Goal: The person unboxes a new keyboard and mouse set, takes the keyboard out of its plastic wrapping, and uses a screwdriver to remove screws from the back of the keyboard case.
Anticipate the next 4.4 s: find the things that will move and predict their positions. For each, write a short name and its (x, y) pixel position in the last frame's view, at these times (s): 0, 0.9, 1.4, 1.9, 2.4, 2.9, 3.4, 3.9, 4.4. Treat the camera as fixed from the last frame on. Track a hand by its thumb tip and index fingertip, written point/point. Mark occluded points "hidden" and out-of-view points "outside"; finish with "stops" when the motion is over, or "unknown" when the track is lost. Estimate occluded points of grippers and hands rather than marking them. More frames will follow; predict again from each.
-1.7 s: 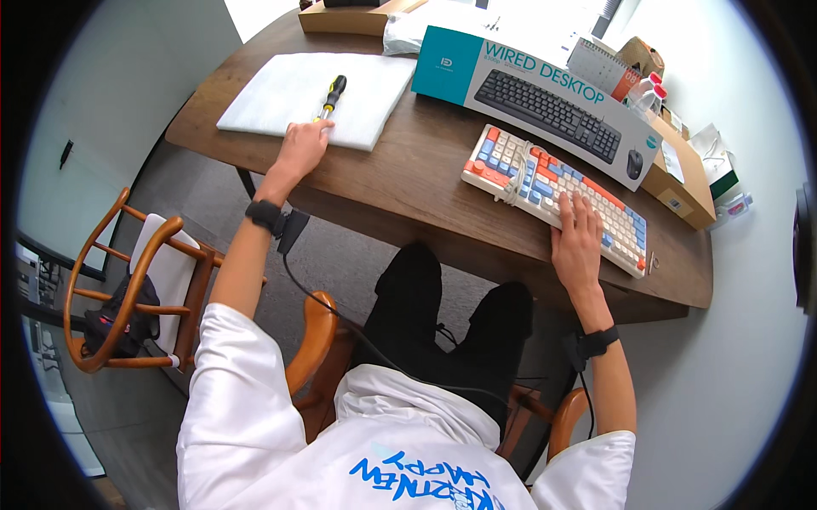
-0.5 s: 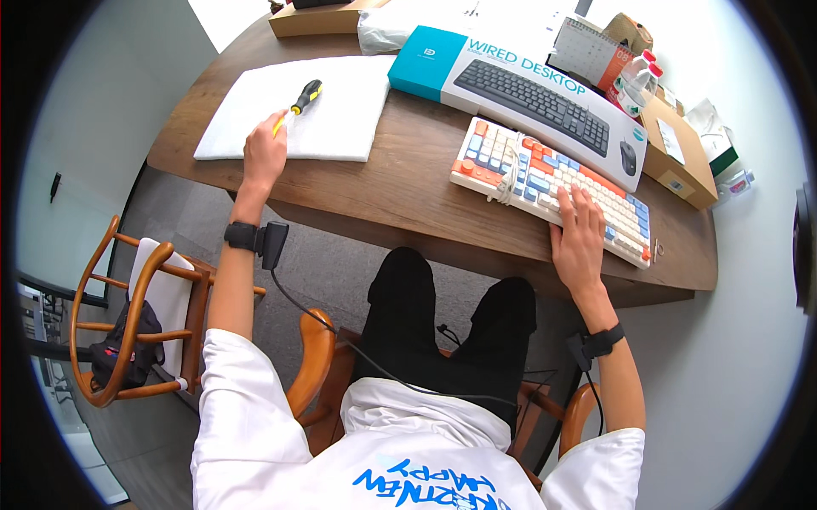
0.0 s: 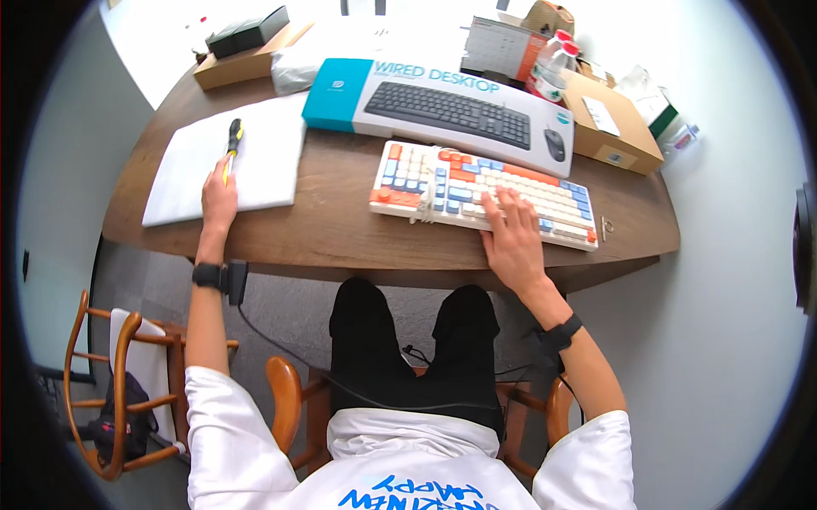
teal and white Wired Desktop box: (440, 108) (456, 104) (457, 97) (457, 94) (459, 96) (457, 103) stops
cream keyboard with orange and blue keys: (483, 191) (483, 191) (483, 191) (483, 191) (483, 191) (483, 191) (493, 195) (488, 215) (480, 260)
white keyboard cable: (428, 185) (428, 185) (428, 185) (428, 185) (428, 185) (428, 185) (434, 187) (449, 223) (443, 291)
left hand: (233, 173)/(232, 153) (333, 100)/(308, 79) (336, 109)/(313, 75) (339, 106)/(313, 79) (341, 104)/(303, 83) (280, 142)/(263, 119) (405, 170)/(380, 155) (398, 188)/(415, 208) (376, 279)/(401, 279)
right hand: (491, 232)/(490, 195) (557, 154)/(576, 139) (569, 147)/(580, 123) (565, 137)/(578, 124) (566, 149)/(586, 123) (583, 210)/(590, 182) (613, 243)/(622, 235) (604, 244)/(597, 238) (584, 261)/(585, 245)

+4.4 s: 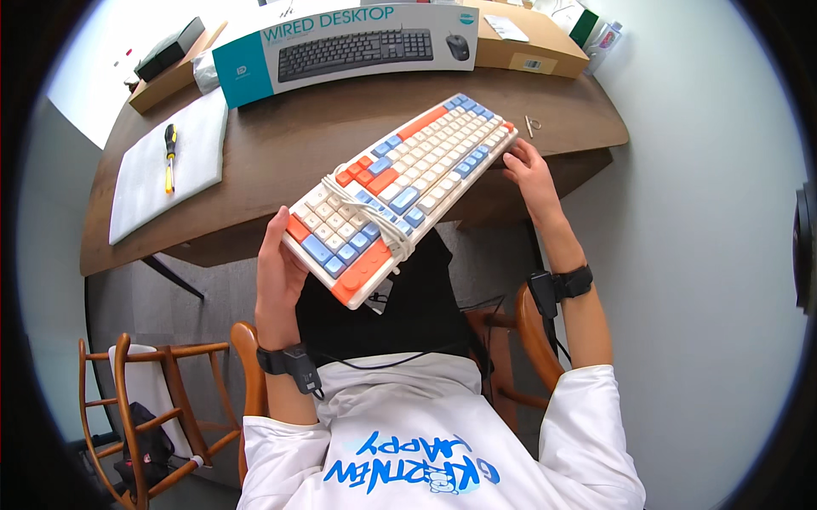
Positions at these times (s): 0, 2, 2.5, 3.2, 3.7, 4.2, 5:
cream keyboard with orange and blue keys: (408, 182) (373, 222) (372, 216) (379, 213) (378, 204) (378, 201) (397, 218)
white keyboard cable: (368, 215) (388, 284) (385, 280) (391, 283) (384, 275) (380, 275) (379, 285)
left hand: (280, 207)/(310, 205) (309, 268)/(339, 254) (330, 237)/(340, 220) (334, 231)/(342, 213) (332, 219)/(342, 205) (326, 219)/(341, 204) (325, 225)/(339, 206)
right hand: (506, 153)/(508, 139) (416, 278)/(400, 246) (408, 266)/(396, 243) (409, 259)/(410, 258) (383, 258)/(385, 243) (379, 248)/(376, 238) (373, 247)/(369, 236)

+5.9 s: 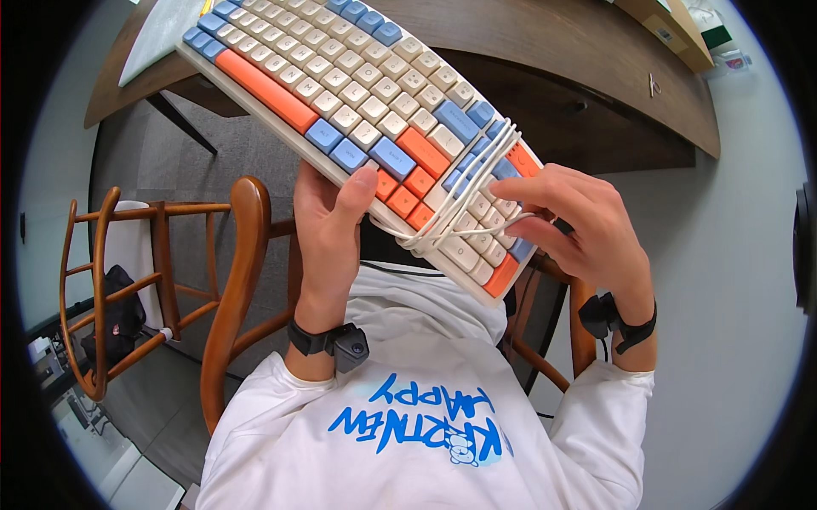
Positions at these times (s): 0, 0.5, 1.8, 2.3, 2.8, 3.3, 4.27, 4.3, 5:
cream keyboard with orange and blue keys: (373, 115) (350, 93) (341, 104) (358, 107) (370, 95) (340, 127) (248, 87) (248, 87) (381, 88)
white keyboard cable: (462, 198) (438, 197) (428, 195) (432, 211) (450, 162) (395, 155) (409, 148) (408, 159) (441, 118)
left hand: (359, 168)/(343, 128) (346, 158)/(328, 119) (340, 164)/(324, 119) (350, 169)/(334, 125) (305, 127)/(316, 97) (251, 167)/(283, 126) (242, 145)/(238, 111) (243, 144)/(238, 113) (340, 132)/(321, 96)
right hand: (506, 233)/(496, 196) (457, 187)/(447, 158) (447, 209)/(425, 135) (501, 308)/(490, 304) (493, 354)/(502, 360) (646, 158)/(633, 152) (478, 89)/(478, 65) (485, 121)/(483, 96) (485, 132)/(476, 105)

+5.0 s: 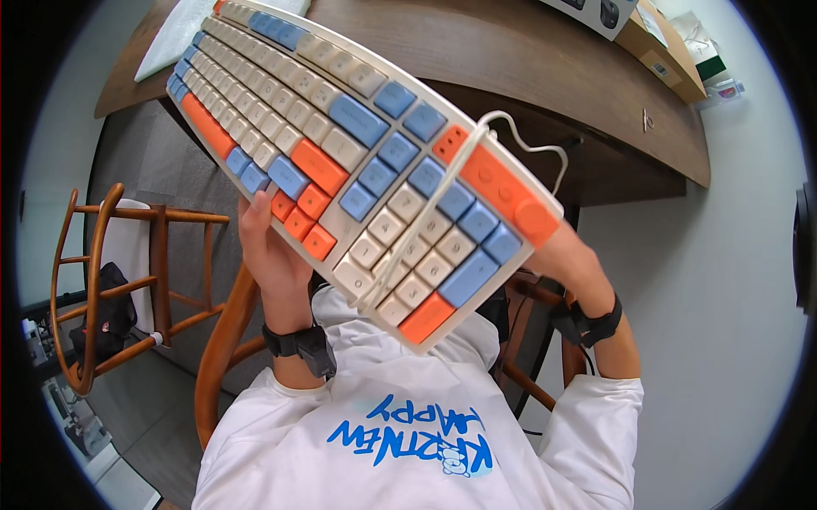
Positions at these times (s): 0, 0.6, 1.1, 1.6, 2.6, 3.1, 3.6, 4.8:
cream keyboard with orange and blue keys: (334, 147) (164, 356) (204, 333) (196, 347) (168, 341) (166, 369) (179, 355) hidden
white keyboard cable: (440, 191) (411, 489) (420, 270) (339, 339) (464, 499) (512, 398) outside hidden
left hand: (249, 197)/(270, 148) (183, 476)/(141, 420) (208, 452)/(169, 395) (205, 464)/(166, 407) (180, 454)/(149, 403) (183, 465)/(151, 414) (191, 461)/(156, 406) unknown
right hand: (497, 222)/(492, 184) outside/(407, 503) (485, 175)/(409, 8) (342, 368)/(269, 346) (496, 495)/(489, 494) (662, 215)/(598, 176) (399, 501)/(343, 482) unknown

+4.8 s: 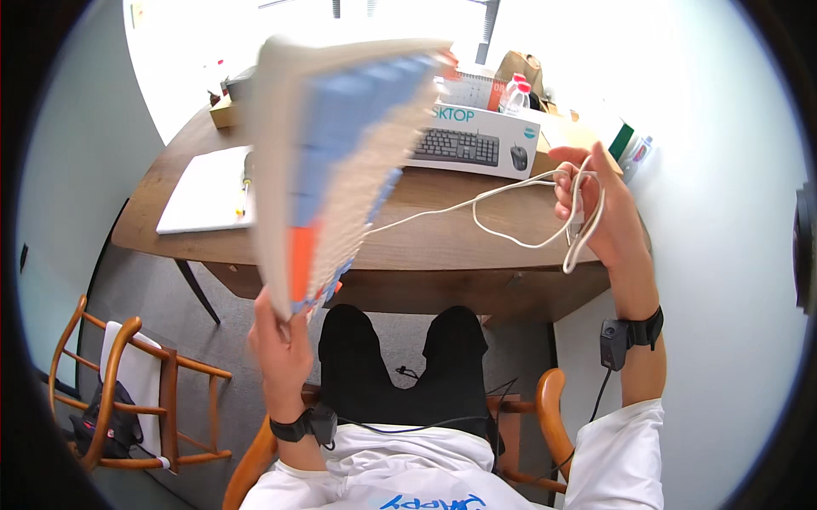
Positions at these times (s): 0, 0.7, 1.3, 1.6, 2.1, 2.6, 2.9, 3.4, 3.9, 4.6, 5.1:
cream keyboard with orange and blue keys: (338, 166) (443, 260) (430, 254) (429, 241) stops
white keyboard cable: (536, 204) (478, 204) (490, 178) (458, 165) (451, 191) (453, 192) (449, 187) (472, 186) stops
left hand: (290, 305)/(278, 279) (390, 292)/(407, 278) (421, 284)/(435, 268) (414, 273)/(433, 257) (411, 271)/(429, 255) (408, 273)/(429, 257) (410, 272)/(429, 257) (403, 260)/(402, 233) (248, 210)/(232, 204) (245, 199)/(238, 194) (244, 195)/(231, 194)
right hand: (600, 140)/(551, 154) (535, 207)/(525, 206) (516, 171)/(519, 176) (459, 183)/(464, 178) (466, 204)/(462, 192) (456, 196)/(483, 197) (461, 203)/(486, 199) (488, 221)/(490, 212) (482, 305)/(479, 300) (502, 298)/(499, 295) (517, 274)/(515, 259)

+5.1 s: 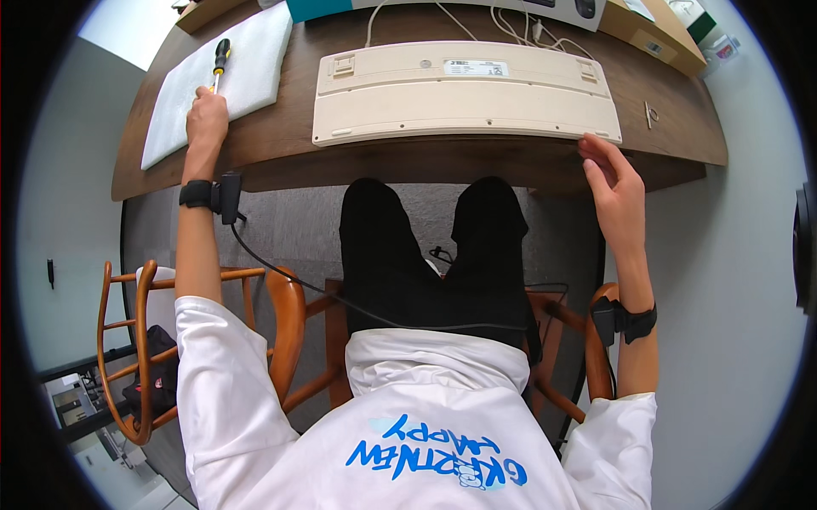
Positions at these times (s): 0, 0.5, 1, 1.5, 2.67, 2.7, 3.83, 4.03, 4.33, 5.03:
black and yellow screwdriver: (220, 62) (182, 68) (409, 38) (516, 82) outside outside outside outside outside outside
left hand: (216, 93)/(202, 98) (166, 102)/(178, 100) (242, 143)/(296, 169) (370, 139)/(386, 150) (412, 94)/(408, 52) (412, 94)/(408, 52) (408, 98)/(400, 60) stops
right hand: (590, 162)/(586, 139) (580, 173)/(574, 146) (613, 87)/(547, 59) (604, 11)/(565, 18) outside outside outside outside outside outside

